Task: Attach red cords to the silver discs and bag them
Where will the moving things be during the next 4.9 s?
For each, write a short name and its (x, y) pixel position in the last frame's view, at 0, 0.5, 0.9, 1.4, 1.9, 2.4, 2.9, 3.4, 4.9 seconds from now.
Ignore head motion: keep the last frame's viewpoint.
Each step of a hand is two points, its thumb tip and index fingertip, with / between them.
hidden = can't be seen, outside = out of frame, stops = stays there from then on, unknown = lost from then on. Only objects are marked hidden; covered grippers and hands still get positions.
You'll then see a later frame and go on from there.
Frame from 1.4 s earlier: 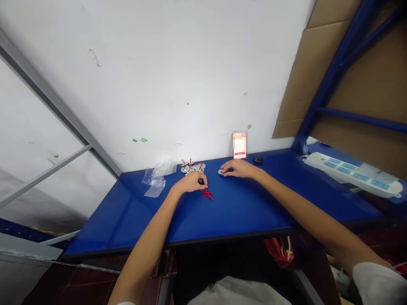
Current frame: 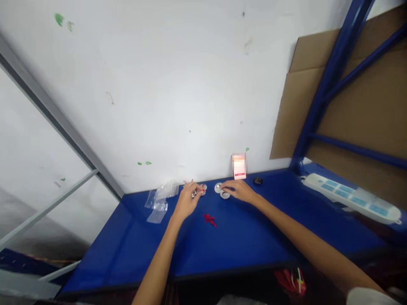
silver disc: (218, 187) (216, 192) (216, 192) (213, 196) (212, 196) (213, 199) (213, 198) (215, 197) (217, 198)
red cord: (203, 192) (206, 190) (212, 194) (212, 197) (212, 196) (213, 199) (213, 198) (215, 197) (218, 198)
left hand: (203, 193)/(204, 195) (207, 189)/(207, 189) (213, 195)/(214, 193) (213, 196)/(215, 196) (214, 195)/(215, 196) (216, 199)/(217, 200) (215, 198)/(215, 195) stops
right hand: (224, 190)/(220, 190) (222, 194)/(217, 192) (220, 194)/(214, 194) (215, 198)/(211, 193) (216, 199)/(212, 196) (216, 200)/(213, 196) (216, 200)/(214, 197) (218, 198)/(216, 198) (221, 201)/(221, 200)

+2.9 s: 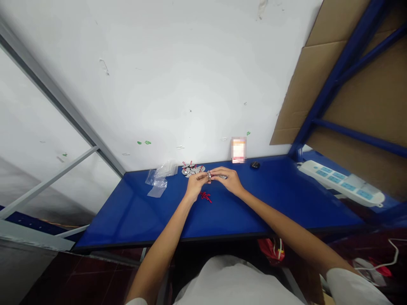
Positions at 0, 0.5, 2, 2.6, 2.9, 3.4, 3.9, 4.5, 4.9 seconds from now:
silver disc: (209, 176) (211, 176) (213, 177) (212, 178) (210, 180) (191, 169) (192, 173) hidden hidden
red cord: (209, 176) (211, 176) (214, 177) (212, 175) (211, 177) (191, 165) (193, 167) hidden hidden
red cord: hidden hidden hidden hidden hidden hidden hidden (204, 194) (194, 181)
left hand: (212, 176)/(211, 174) (213, 176)/(209, 174) (210, 177)/(211, 174) (212, 181)/(214, 174) (210, 179)/(213, 180) (191, 163)/(191, 162) (194, 171)/(194, 173) (201, 194)/(201, 191) (195, 179)/(193, 177)
right hand: (212, 178)/(210, 175) (214, 177)/(212, 176) (217, 180)/(217, 179) (216, 176)/(216, 176) (214, 180)/(213, 179) (221, 172)/(218, 172) (223, 178)/(220, 174) (223, 177)/(221, 177) (223, 172)/(218, 173)

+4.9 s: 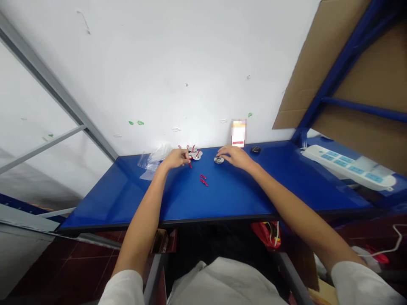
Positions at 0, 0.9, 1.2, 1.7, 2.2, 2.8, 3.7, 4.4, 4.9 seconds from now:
silver disc: (219, 158) (211, 157) (211, 157) (209, 157) (211, 156) (210, 157) (209, 154) (188, 155) (188, 152)
red cord: (190, 164) (191, 165) (200, 172) (205, 158) (208, 156) (208, 157) (211, 155) (188, 149) (188, 146)
left hand: (191, 162)/(189, 161) (192, 163)/(192, 163) (202, 170)/(202, 169) (207, 157)/(207, 157) (210, 157)/(211, 155) (207, 159)/(209, 159) (208, 152)/(210, 151) (188, 147)/(188, 148) (187, 143)/(189, 149)
right hand: (221, 156)/(216, 157) (217, 160)/(210, 160) (216, 160)/(209, 160) (214, 161)/(208, 159) (213, 160)/(209, 157) (212, 162)/(209, 158) (214, 156)/(212, 156) (226, 146)/(224, 147) (243, 118)/(247, 118)

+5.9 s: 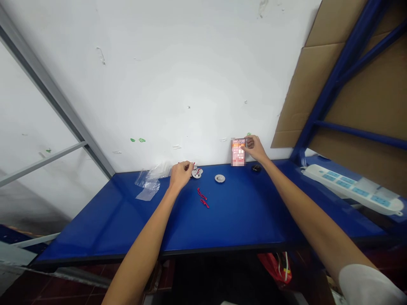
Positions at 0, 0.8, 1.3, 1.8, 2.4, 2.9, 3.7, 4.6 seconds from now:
silver disc: (220, 178) (220, 178) (220, 178) (219, 179) (220, 175) (218, 171) (213, 167) (211, 171)
red cord: hidden (199, 192) (199, 191) (200, 179) (201, 177) (206, 171) (209, 168) (209, 172)
left hand: (192, 163)/(193, 171) (194, 175)/(197, 176) (201, 194)/(200, 193) (202, 181)/(202, 181) (201, 180)/(202, 180) (209, 171)/(209, 171) (211, 169)/(211, 169) (212, 172)/(212, 172)
right hand: (241, 147)/(245, 139) (250, 146)/(252, 141) (221, 181)/(216, 178) (219, 183)/(220, 177) (222, 172)/(223, 173) (218, 168)/(221, 168) (212, 177)/(213, 167) (211, 178)/(210, 170)

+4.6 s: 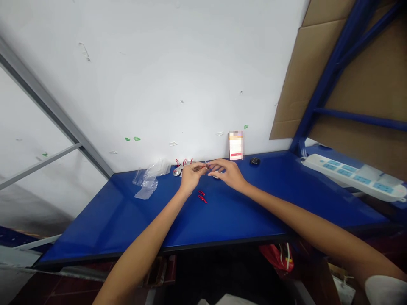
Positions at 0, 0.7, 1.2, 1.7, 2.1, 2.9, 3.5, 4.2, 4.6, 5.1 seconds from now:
silver disc: (208, 166) (210, 172) (208, 176) (183, 168) hidden hidden hidden hidden hidden hidden
red cord: (206, 167) (209, 171) (209, 173) (184, 162) hidden hidden hidden hidden hidden hidden
silver disc: hidden hidden hidden (216, 174) (216, 173) (214, 165) (211, 163) (209, 169) stops
red cord: hidden hidden hidden hidden (202, 192) (205, 176) (199, 167) (206, 170) (207, 168) (210, 169)
left hand: (209, 167)/(209, 167) (209, 170)/(208, 169) (210, 174)/(210, 175) (185, 164)/(186, 163) (201, 193)/(205, 190) (206, 176)/(206, 175) (201, 164)/(199, 165) (206, 171)/(208, 170) (206, 171)/(208, 170) (212, 170)/(209, 169)
right hand: (208, 174)/(206, 165) (215, 170)/(211, 171) (213, 172)/(210, 171) (220, 180)/(217, 177) (220, 177)/(218, 177) (215, 166)/(214, 166) (213, 168)/(213, 165) (209, 173)/(211, 166) (210, 172)/(205, 167) (212, 170)/(210, 170)

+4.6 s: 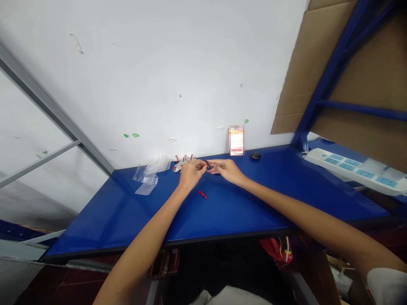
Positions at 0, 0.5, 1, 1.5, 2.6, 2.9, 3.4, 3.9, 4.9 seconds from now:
silver disc: (209, 166) (210, 166) (212, 166) (212, 174) (180, 163) hidden hidden hidden hidden
red cord: (207, 164) (210, 165) (212, 165) (212, 170) (180, 157) hidden hidden hidden hidden
red cord: (203, 195) (203, 195) (203, 195) (203, 195) (203, 195) (203, 195) (206, 186) (202, 170) (206, 167)
left hand: (206, 167)/(208, 166) (212, 165)/(209, 165) (210, 165)/(211, 164) (214, 171)/(214, 171) (180, 155)/(181, 156) (199, 186)/(201, 185) (205, 188)/(204, 188) (202, 169)/(196, 170) (207, 168)/(208, 167)
right hand: (210, 168)/(205, 163) (212, 166)/(210, 165) (218, 164)/(215, 166) (216, 167)/(213, 169) (220, 171)/(217, 171) (220, 169)/(219, 170) (218, 166)/(217, 165) (216, 170)/(212, 169) (213, 171)/(207, 166)

